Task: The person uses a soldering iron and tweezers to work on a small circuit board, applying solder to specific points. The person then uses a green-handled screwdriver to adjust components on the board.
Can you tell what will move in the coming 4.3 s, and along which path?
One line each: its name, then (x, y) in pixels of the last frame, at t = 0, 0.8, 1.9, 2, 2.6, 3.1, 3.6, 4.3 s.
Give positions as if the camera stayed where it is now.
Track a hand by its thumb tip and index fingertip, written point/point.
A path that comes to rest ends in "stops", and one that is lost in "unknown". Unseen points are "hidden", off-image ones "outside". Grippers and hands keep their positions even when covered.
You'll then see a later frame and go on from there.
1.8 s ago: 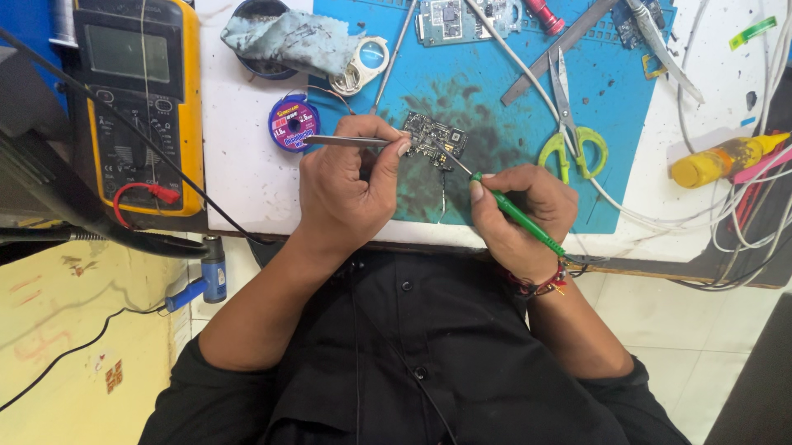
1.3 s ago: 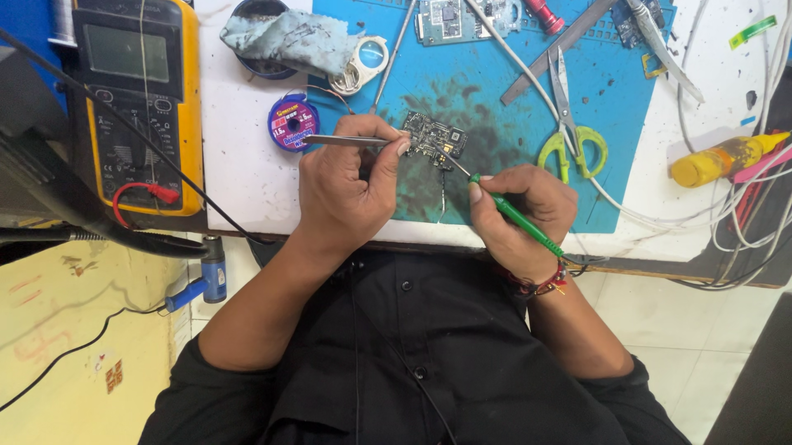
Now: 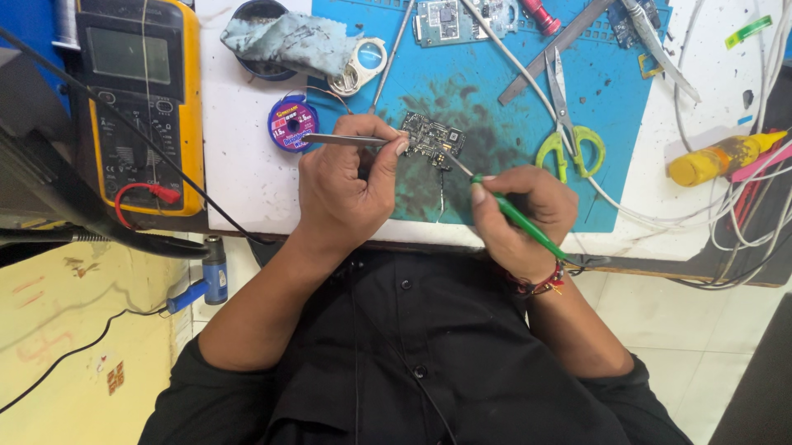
green-handled soldering iron: (507, 209) (704, 247) hidden hidden hidden hidden hidden hidden
metal tweezers: (353, 141) (354, 142) (362, 146) (369, 158) (517, 193) (505, 192) (496, 189) (491, 191)
left hand: (402, 139)/(388, 134) (403, 139)/(394, 131) (414, 150)/(402, 138) (421, 156)/(407, 142) (420, 181)/(425, 117) (436, 174)/(412, 113) stops
right hand: (481, 185)/(492, 183) (680, 195)/(684, 200) outside (742, 131)/(781, 110) (485, 170)/(500, 139) (466, 167)/(473, 145) (455, 165)/(462, 148) (455, 165)/(461, 150)

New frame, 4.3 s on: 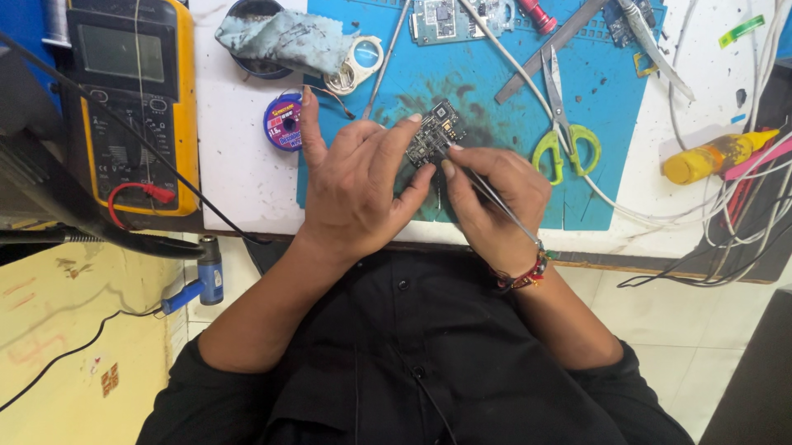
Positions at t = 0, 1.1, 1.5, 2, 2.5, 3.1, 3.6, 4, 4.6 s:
metal tweezers: (488, 192) (507, 184) (469, 184) (454, 185) (454, 184) (444, 185) (451, 189) (458, 190) (520, 183)
left hand: (429, 169)/(414, 114) (431, 169)/(414, 116) (428, 174)/(414, 115) (422, 176)/(411, 119) (419, 176)/(412, 125) (422, 174)/(414, 131) (423, 171)/(412, 131) (420, 172)/(411, 133) (438, 174)/(413, 125)
right hand: (452, 165)/(458, 150) (478, 161)/(477, 136) (438, 181)/(437, 139) (424, 181)/(426, 149) (420, 185)/(425, 147) (413, 188)/(423, 151) (411, 193)/(423, 157) (425, 188)/(433, 160) (501, 176)/(511, 142)

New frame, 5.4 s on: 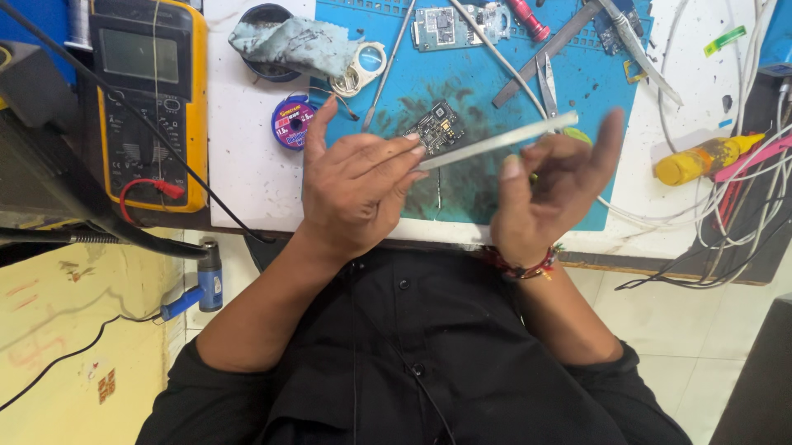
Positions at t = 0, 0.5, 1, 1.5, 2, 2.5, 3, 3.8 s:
metal tweezers: (497, 142) (584, 130) (514, 108) (515, 109) (511, 115) (508, 117) (503, 129) (492, 159)
left hand: (422, 173)/(422, 153) (436, 175)/(424, 155) (429, 166)/(404, 127) stops
right hand: (511, 165)/(588, 117) (530, 106)/(539, 82) (452, 122)/(457, 112) (447, 121)/(452, 113) (446, 124)/(453, 115) (447, 124)/(452, 116) (446, 125)/(457, 127) (441, 135)/(457, 138)

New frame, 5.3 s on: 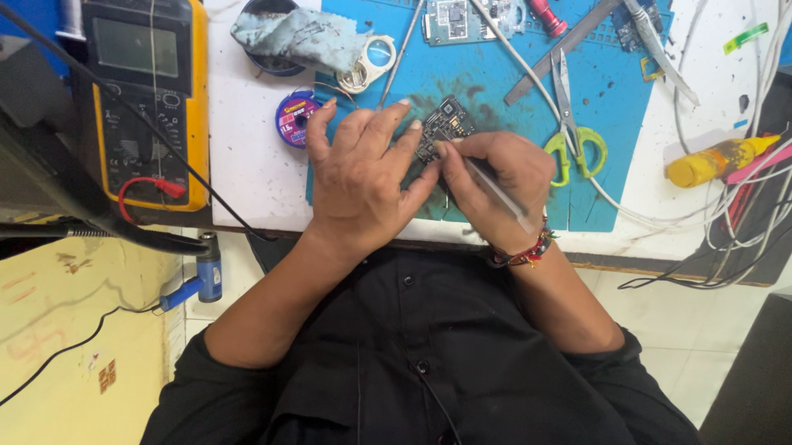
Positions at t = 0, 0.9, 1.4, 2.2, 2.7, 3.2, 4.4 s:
metal tweezers: (490, 185) (490, 187) (494, 189) (494, 186) (519, 175) (494, 118) (499, 186)
left hand: (435, 166)/(414, 127) (434, 169)/(414, 125) (435, 168)/(412, 126) (435, 168)/(412, 126) (440, 183)/(439, 166) (434, 170)/(425, 131) (441, 169)/(424, 118)
right hand: (443, 144)/(458, 147) (443, 156)/(460, 150) (442, 157)/(458, 153) (446, 154)/(461, 152) (457, 189)/(467, 168) (502, 137)/(503, 116) (469, 167)/(477, 153)

